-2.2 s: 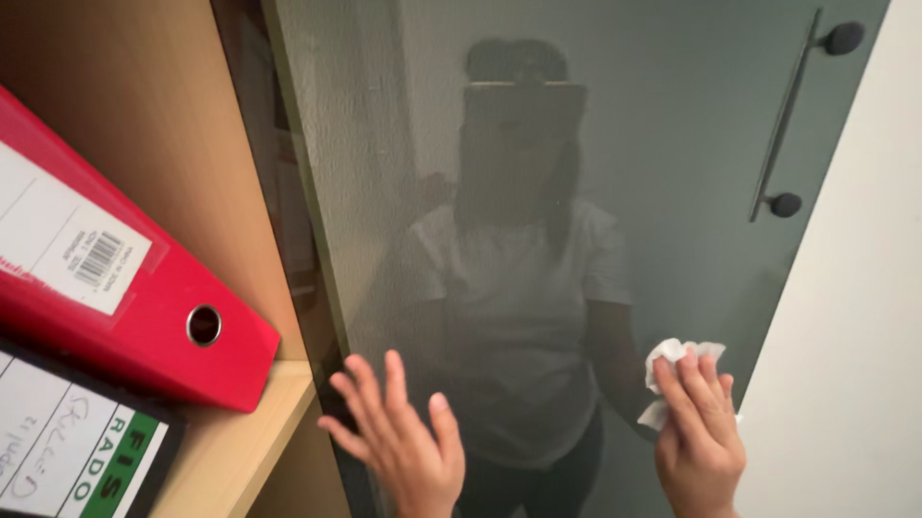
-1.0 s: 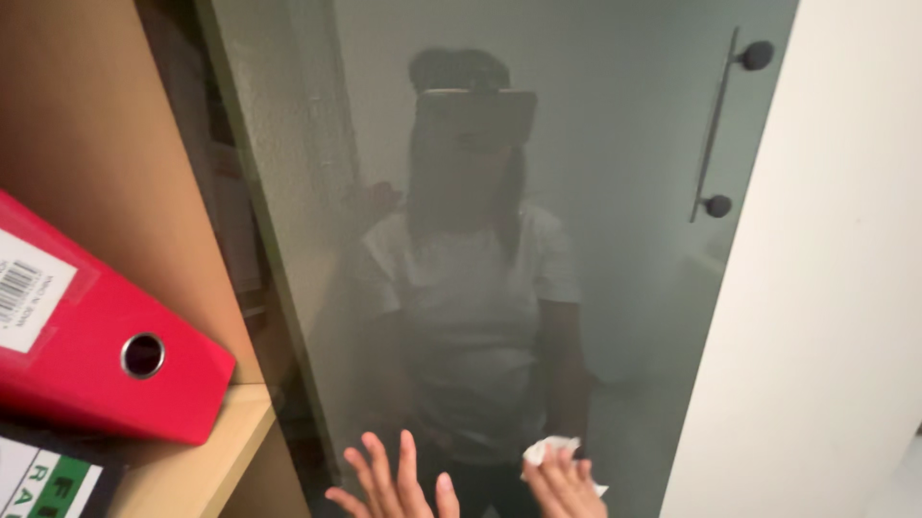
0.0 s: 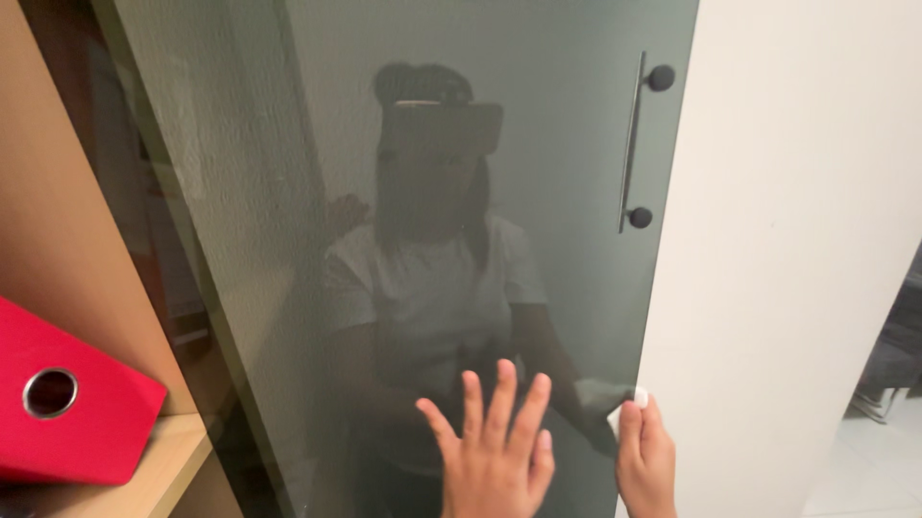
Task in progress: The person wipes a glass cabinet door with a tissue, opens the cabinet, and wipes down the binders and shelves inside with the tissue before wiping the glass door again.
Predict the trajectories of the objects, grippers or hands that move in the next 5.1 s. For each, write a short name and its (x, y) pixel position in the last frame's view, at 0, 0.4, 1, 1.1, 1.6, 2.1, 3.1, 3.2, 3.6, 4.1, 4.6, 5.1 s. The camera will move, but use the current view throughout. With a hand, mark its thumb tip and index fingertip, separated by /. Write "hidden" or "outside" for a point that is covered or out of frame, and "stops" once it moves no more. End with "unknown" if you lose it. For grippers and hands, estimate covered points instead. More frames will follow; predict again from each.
white tissue: (627, 410) (642, 241) (626, 388) (631, 344) (667, 275) (621, 408) (619, 330) (613, 367) (592, 481) outside (658, 506) outside
tinted glass cabinet door: (403, 266) (403, 266) (403, 266) (403, 266) (403, 266) (403, 266) (403, 266) (403, 266) (403, 266) (403, 266) (485, 321) (482, 313)
left hand: (545, 436)/(539, 383) (487, 384)/(468, 334) (520, 373)/(504, 318) (513, 375)/(497, 319) (540, 432)/(528, 381) outside/(507, 469) outside outside outside outside outside/(564, 514) outside
right hand: (633, 402)/(622, 392) (654, 226)/(632, 244) (632, 381)/(624, 376) (638, 337)/(626, 344) (679, 262)/(654, 273) (623, 399)/(611, 406) (625, 320)/(617, 329) (620, 358)/(610, 360) (596, 475)/(596, 465) outside/(587, 517) (692, 493)/(656, 490) outside/(645, 517)

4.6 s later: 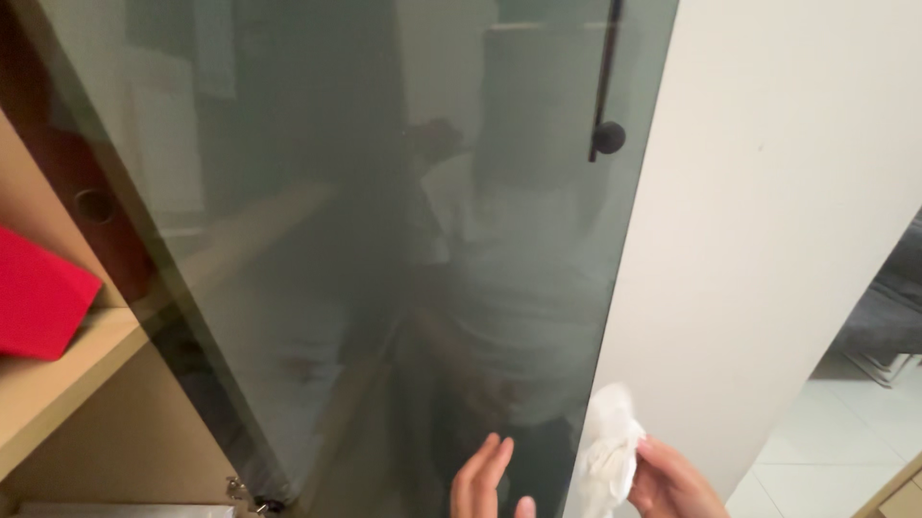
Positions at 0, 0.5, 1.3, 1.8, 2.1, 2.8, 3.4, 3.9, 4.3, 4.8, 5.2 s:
white tissue: (608, 449) (575, 462) (378, 403) (504, 411) (431, 306) (384, 390) (484, 372) (183, 332) (413, 365) (157, 223) (455, 334)
tinted glass cabinet door: (360, 230) (364, 222) (364, 222) (350, 220) (343, 218) (346, 206) (367, 201) (374, 209) (340, 208) (333, 204) (324, 210)
left hand: (526, 487)/(502, 444) (549, 466)/(539, 464) (347, 419)/(356, 395) (550, 443)/(550, 394) (491, 352)/(461, 296) (429, 421)/(400, 378) (527, 418)/(498, 364) (257, 336)/(185, 319) (426, 392)/(396, 356) (243, 250)/(171, 203) (481, 385)/(465, 336)
right hand: (644, 442)/(610, 434) (604, 462)/(588, 457) (571, 403)/(580, 388) (583, 360)/(620, 312) (575, 330)/(569, 300) (574, 320)/(557, 309) (583, 314)/(562, 306) (575, 322)/(572, 295) (533, 313)/(570, 259) (530, 316)/(555, 265) (543, 313)/(552, 268)

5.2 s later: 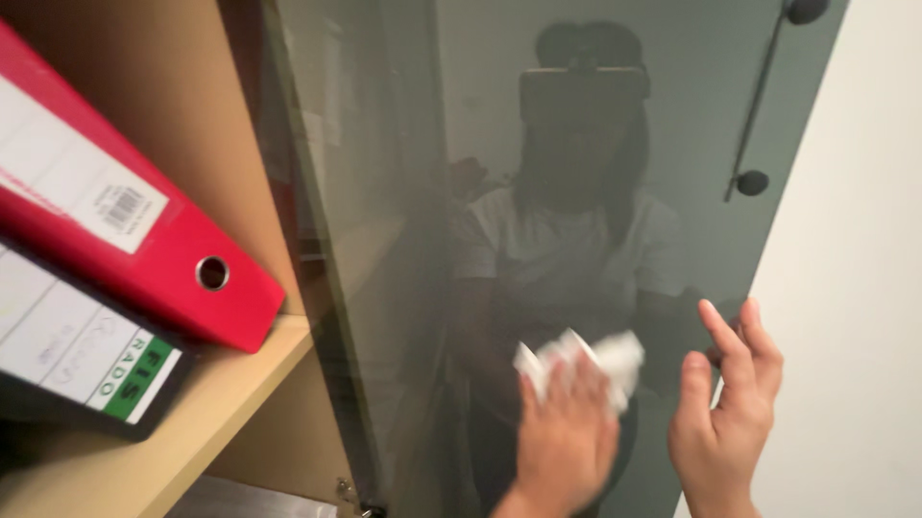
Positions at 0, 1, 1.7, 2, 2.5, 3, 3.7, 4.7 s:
white tissue: (581, 368) (629, 416) (440, 222) (616, 350) (373, 250) (586, 327) (391, 168) (406, 244)
tinted glass cabinet door: (526, 245) (508, 242) (514, 235) (534, 231) (539, 227) (537, 225) (535, 234) (542, 234)
left hand: (607, 423)/(591, 372) (634, 455)/(649, 417) (498, 255)/(453, 212) (630, 392)/(624, 342) (420, 279)/(399, 246) (611, 379)/(591, 320) (451, 203)/(397, 160) (460, 284)/(420, 245)
right hand: (694, 357)/(708, 313) (712, 390)/(738, 341) (712, 391)/(733, 350) (706, 394)/(737, 353) (701, 391)/(741, 350) (701, 356)/(749, 310) (705, 350)/(749, 305) (706, 324)/(758, 266)

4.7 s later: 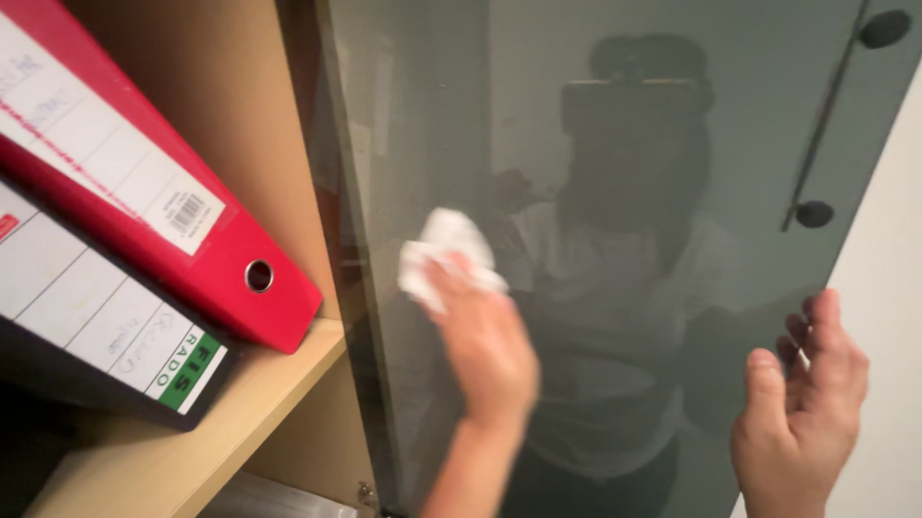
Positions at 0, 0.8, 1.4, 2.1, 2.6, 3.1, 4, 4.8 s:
white tissue: (448, 258) (380, 280) (587, 333) (574, 236) (417, 102) (604, 267) (413, 177) (540, 113)
tinted glass cabinet door: (583, 252) (587, 251) (573, 245) (576, 240) (565, 238) (563, 237) (555, 229) (557, 238)
left hand: (499, 300)/(462, 259) (429, 304)/(405, 275) (603, 385)/(597, 332) (600, 306)/(563, 240) (479, 157)/(437, 96) (621, 325)/(608, 265) (460, 223)/(421, 171) (589, 184)/(564, 109)
right hand: (761, 357)/(823, 299) (752, 354)/(818, 299) (742, 355)/(813, 298) (715, 322)/(760, 278) (723, 333)/(772, 281) (743, 324)/(738, 314) (732, 329)/(713, 325) (734, 330)/(718, 325)

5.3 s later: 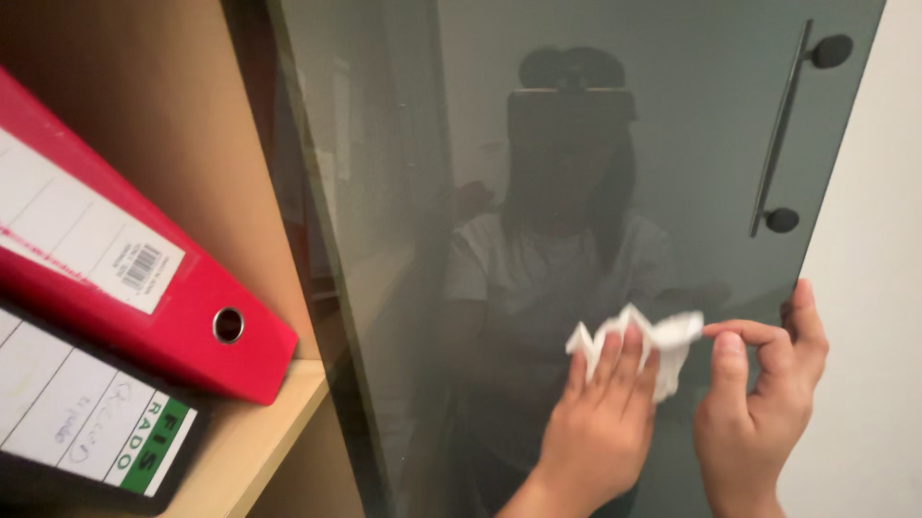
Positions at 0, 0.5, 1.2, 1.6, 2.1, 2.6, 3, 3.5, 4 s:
white tissue: (634, 345) (378, 304) (634, 264) (683, 365) (358, 308) (566, 280) (668, 371) (421, 326) (371, 248)
tinted glass cabinet door: (552, 259) (558, 266) (547, 265) (535, 262) (544, 254) (543, 258) (548, 263) (567, 270) (557, 267)
left hand: (645, 399)/(641, 343) (422, 339)/(387, 302) (674, 331)/(654, 264) (689, 425)/(693, 368) (411, 341)/(408, 336) (620, 336)/(591, 286) (682, 429)/(682, 377) (470, 366)/(443, 325) (424, 274)/(417, 264)
right hand: (729, 342)/(712, 338) (719, 340)/(704, 340) (806, 360)/(766, 337) (832, 361)/(797, 341) (780, 355)/(755, 338) (782, 361)/(750, 350) (794, 363)/(758, 348) (698, 381)/(691, 364) (627, 376)/(616, 370)

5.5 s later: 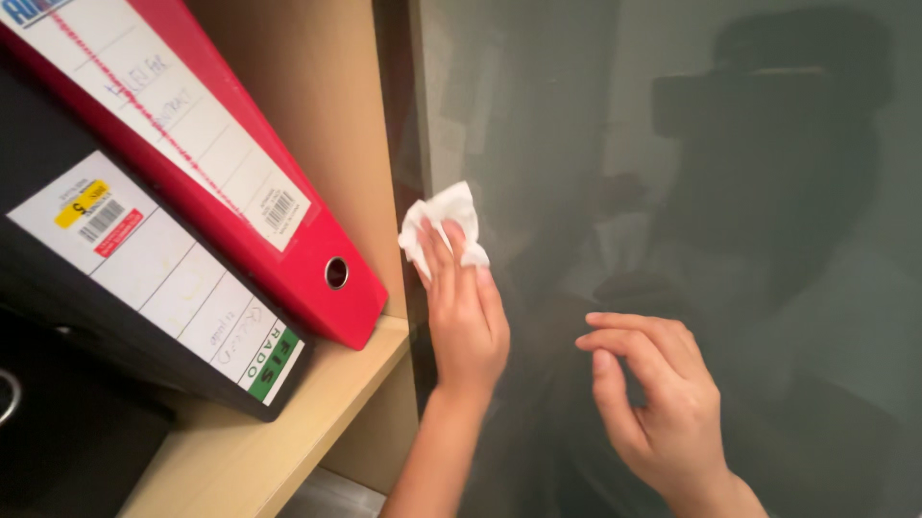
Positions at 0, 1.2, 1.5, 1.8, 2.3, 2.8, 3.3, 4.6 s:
white tissue: (441, 230) (420, 263) (451, 278) (460, 287) (459, 298) (445, 354) (428, 311) (446, 280)
left hand: (482, 274)/(451, 227) (460, 302)/(458, 281) (465, 358)/(417, 294) (424, 381)/(398, 313) (423, 372)/(381, 332) (433, 400)/(377, 360) (444, 382)/(387, 342) (409, 362)/(370, 316)
right hand: (604, 352)/(591, 344) (508, 335)/(498, 318) (497, 324)/(482, 285) (446, 371)/(432, 309) (480, 348)/(471, 323) (480, 389)/(460, 355) (456, 357)/(440, 325) (489, 321)/(464, 299)

